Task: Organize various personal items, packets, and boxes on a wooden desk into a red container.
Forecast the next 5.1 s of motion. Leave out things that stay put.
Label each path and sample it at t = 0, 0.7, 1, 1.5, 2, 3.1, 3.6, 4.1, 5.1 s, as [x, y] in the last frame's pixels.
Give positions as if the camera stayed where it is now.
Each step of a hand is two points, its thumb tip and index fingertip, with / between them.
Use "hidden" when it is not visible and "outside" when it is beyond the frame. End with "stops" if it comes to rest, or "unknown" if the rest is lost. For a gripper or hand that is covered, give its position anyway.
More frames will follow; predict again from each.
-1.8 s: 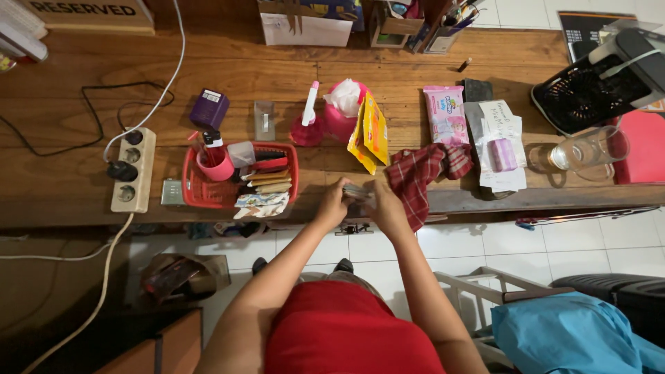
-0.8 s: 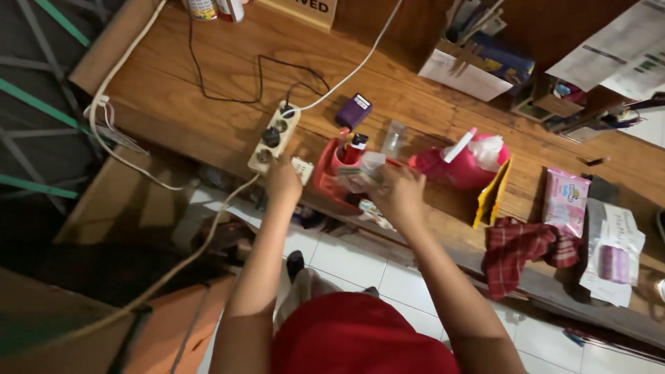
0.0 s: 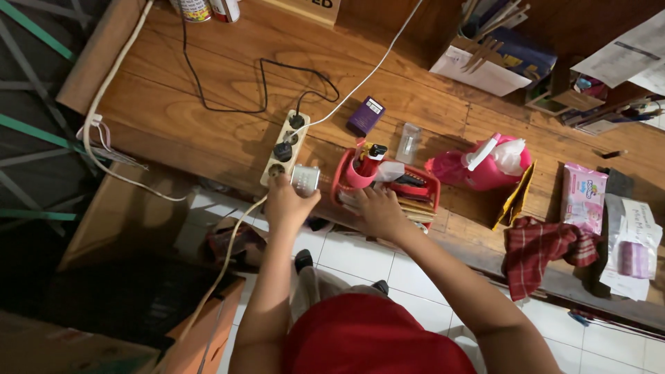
small silver-grey box: [304, 180] [348, 166] [359, 170] [397, 153] [357, 194] [356, 205] stops
clear plastic case: [408, 142] [408, 142] [408, 142] [408, 142] [408, 142] [409, 151] [363, 192] hidden hidden
left hand: [318, 192]/[289, 179] [355, 185]/[337, 152] [363, 189]/[350, 154] [357, 178]/[358, 167] [345, 182]/[341, 180] [332, 183]/[335, 174] [332, 183]/[335, 175] [335, 177]/[336, 168] [365, 192]/[348, 175]
right hand: [358, 220]/[357, 191] [349, 218]/[366, 179] [368, 180]/[373, 172] [408, 160]/[410, 155] [367, 194]/[368, 194] [435, 154]/[437, 141] [374, 200]/[364, 185] [370, 199]/[368, 188] [383, 157]/[371, 146]

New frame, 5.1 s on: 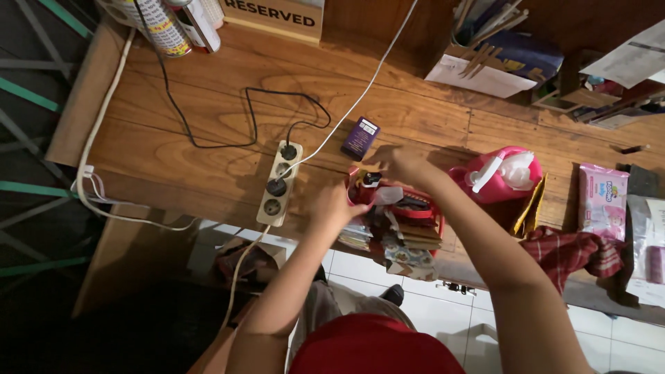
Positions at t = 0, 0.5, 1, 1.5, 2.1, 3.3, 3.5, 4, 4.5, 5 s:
purple box: [359, 137] [359, 137] [359, 137] [359, 137] [359, 137] [359, 137] [359, 137] [359, 137] [390, 127] [390, 211]
left hand: [366, 210]/[346, 192] [369, 208]/[344, 177] [362, 209]/[345, 173] [364, 211]/[344, 173] [364, 211]/[342, 171] [366, 210]/[341, 167] [360, 211]/[340, 175] [342, 195]/[334, 176] [330, 205]/[321, 188] [351, 210]/[341, 191]
right hand: [381, 172]/[368, 161] [373, 174]/[365, 168] [368, 176]/[371, 169] [365, 176]/[369, 171] [367, 179]/[367, 169] [366, 176]/[366, 167] [375, 165]/[374, 149] [377, 147]/[384, 113] [384, 156]/[407, 95] [400, 245]/[415, 184]

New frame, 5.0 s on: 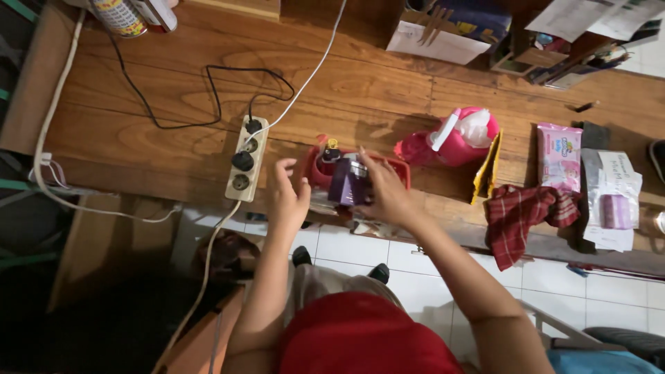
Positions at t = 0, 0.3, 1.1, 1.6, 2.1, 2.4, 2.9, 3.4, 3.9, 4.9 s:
red plastic basket: [355, 185] [355, 185] [355, 185] [355, 185] [355, 185] [366, 185] [366, 184] [373, 166] [246, 12] [224, 21]
purple box: [349, 182] outside stops
left hand: [304, 180]/[292, 162] [312, 186]/[298, 162] [372, 218]/[339, 181] [378, 210]/[351, 174] [376, 189]/[381, 169] [378, 189]/[383, 166] [315, 192]/[315, 189] [291, 197]/[291, 194] [142, 16]/[156, 20] [165, 26]/[160, 11]
right hand: [355, 212]/[363, 149] [404, 176]/[405, 150] [427, 219]/[425, 193] [417, 193]/[411, 186] [411, 193]/[406, 183] [412, 200]/[410, 185] [414, 195]/[408, 185] [448, 169]/[438, 168] [305, 18]/[301, 26] [267, 24]/[260, 26]

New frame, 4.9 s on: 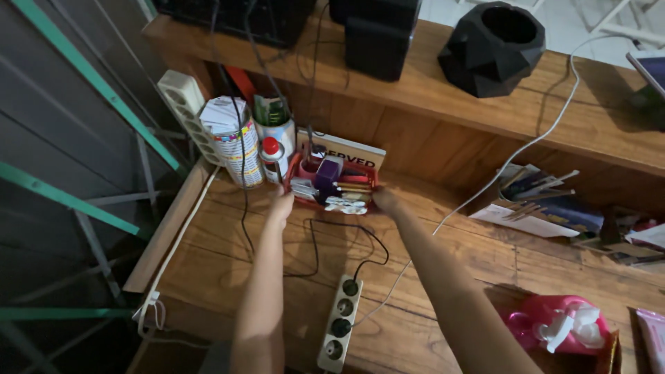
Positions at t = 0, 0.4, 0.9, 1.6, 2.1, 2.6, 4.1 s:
yellow packets: [610, 355] [610, 355] [610, 355] [610, 355] [610, 355] [610, 355] outside
left hand: [293, 191]/[290, 178] [318, 194]/[288, 168] outside/[541, 373] outside outside outside outside
right hand: [369, 190]/[362, 190] [384, 197]/[393, 177] outside outside outside outside outside

